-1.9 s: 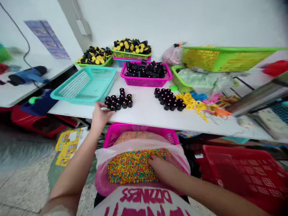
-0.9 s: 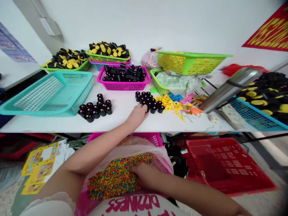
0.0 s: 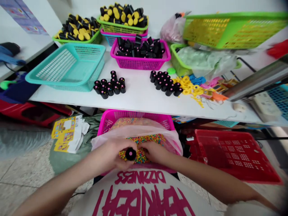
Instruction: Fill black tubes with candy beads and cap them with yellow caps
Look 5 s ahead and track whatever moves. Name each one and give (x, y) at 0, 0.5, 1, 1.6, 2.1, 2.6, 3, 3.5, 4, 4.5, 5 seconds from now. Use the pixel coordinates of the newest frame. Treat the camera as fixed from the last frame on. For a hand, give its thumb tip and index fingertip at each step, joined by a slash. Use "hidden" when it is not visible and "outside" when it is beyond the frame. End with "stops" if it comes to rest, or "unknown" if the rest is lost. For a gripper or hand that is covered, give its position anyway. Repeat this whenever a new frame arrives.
black tube with pink center: (130, 154) (124, 157) (123, 156) (126, 153) (101, 98) (105, 95) stops
black tube with pink center: hidden hidden hidden hidden hidden (161, 83) (160, 83) (142, 130) (128, 149) (124, 150) (98, 97)
small pink scoop: hidden (133, 152) hidden hidden hidden hidden hidden hidden (135, 143) hidden hidden
left hand: (128, 158)/(135, 155) (127, 162)/(128, 153) (129, 160)/(130, 152) (129, 160)/(130, 149) (106, 100)/(100, 96) (109, 96)/(100, 92) (160, 86)/(161, 83) (143, 135)/(147, 127) (130, 154)/(132, 147) (127, 154)/(129, 145) (104, 99)/(99, 94)
right hand: (146, 152)/(135, 149) (136, 155)/(131, 151) (131, 161)/(123, 157) (147, 153)/(134, 153) (148, 152)/(140, 150) (145, 155)/(140, 152) (141, 156)/(136, 151) (142, 153)/(135, 149) (134, 150)/(127, 148) (149, 148)/(145, 145) (148, 153)/(141, 151)

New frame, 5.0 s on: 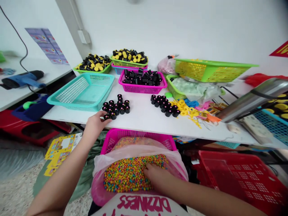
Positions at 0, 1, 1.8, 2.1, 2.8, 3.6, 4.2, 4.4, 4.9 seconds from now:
black tube with pink center: (106, 117) (106, 109) (106, 109) (106, 109) (106, 109) hidden hidden hidden hidden
black tube with pink center: (153, 101) (158, 101) (132, 175) (130, 172) (122, 148) (125, 110) (122, 114) stops
black tube with pink center: hidden hidden (153, 101) (153, 101) (153, 101) (153, 101) (154, 107) (140, 164) (134, 171)
left hand: (111, 119)/(107, 114) (159, 104)/(157, 99) (134, 180)/(138, 173) (132, 177)/(138, 169) (126, 153)/(126, 144) (133, 111)/(130, 107) (156, 110)/(153, 106) (141, 166)/(143, 161) (136, 177)/(137, 173)
right hand: (153, 178)/(145, 176) (146, 180)/(141, 175) (142, 171)/(134, 168) (137, 178)/(134, 173) (157, 172)/(152, 172) (144, 185)/(140, 177) (148, 179)/(141, 174) (147, 176)/(141, 172) (141, 176)/(137, 169)

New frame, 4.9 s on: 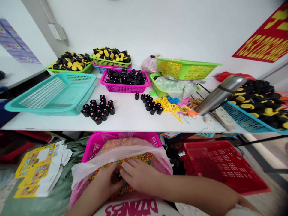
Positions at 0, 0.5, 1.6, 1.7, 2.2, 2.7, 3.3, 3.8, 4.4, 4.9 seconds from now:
black tube with pink center: (118, 175) (118, 175) (93, 120) (93, 120) (93, 120) (93, 120) (93, 120) (93, 120) hidden hidden
black tube with pink center: (137, 96) (137, 96) (137, 96) (137, 96) (139, 94) (120, 177) (119, 178) (103, 165) (85, 112) hidden
right hand: (125, 178)/(121, 172) (126, 181)/(125, 176) (134, 174)/(132, 173) (132, 176)/(130, 175) (131, 177)/(128, 173) (134, 172)/(126, 171) (123, 177)/(118, 172) (145, 168)/(140, 168) (136, 175)/(131, 174) (132, 180)/(129, 176)

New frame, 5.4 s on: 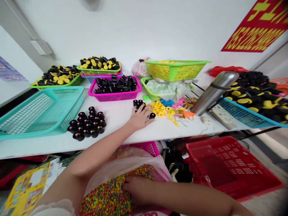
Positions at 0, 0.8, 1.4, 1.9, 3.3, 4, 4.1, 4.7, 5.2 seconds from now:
black tube with pink center: hidden (133, 115) (111, 207) (109, 209) (74, 137) stops
small pink scoop: hidden hidden (125, 197) (120, 198) hidden (116, 183) stops
left hand: (152, 118)/(152, 108) (134, 119)/(136, 112) outside/(118, 200) outside/(118, 202) (63, 145)/(60, 135) (65, 154)/(69, 147) (67, 154)/(70, 148) (70, 153)/(72, 148) (70, 152)/(73, 148)
right hand: (131, 200)/(126, 194) (131, 200)/(126, 194) (128, 199)/(118, 200) outside/(107, 213) unknown

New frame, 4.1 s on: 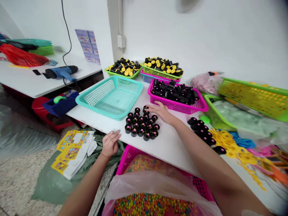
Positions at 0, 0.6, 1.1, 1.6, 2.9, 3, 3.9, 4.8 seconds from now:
right hand: (153, 109)/(145, 110) (142, 112)/(132, 115) (140, 119)/(130, 120) (127, 145)/(125, 130) (152, 119)/(142, 121) (151, 120)/(142, 123) (153, 134)/(144, 135) (163, 129)/(153, 124)

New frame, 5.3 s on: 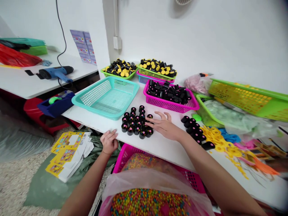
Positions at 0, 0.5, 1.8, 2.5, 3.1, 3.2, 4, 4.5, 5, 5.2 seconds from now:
left hand: (113, 137)/(117, 135) (113, 138)/(116, 135) (144, 110)/(150, 109) (144, 107)/(149, 106) (132, 111)/(137, 108) (131, 113)/(135, 109) (133, 112)/(135, 108) (134, 110)/(136, 109) stops
right hand: (154, 126)/(145, 124) (164, 109)/(152, 108) (159, 109)/(152, 112) stops

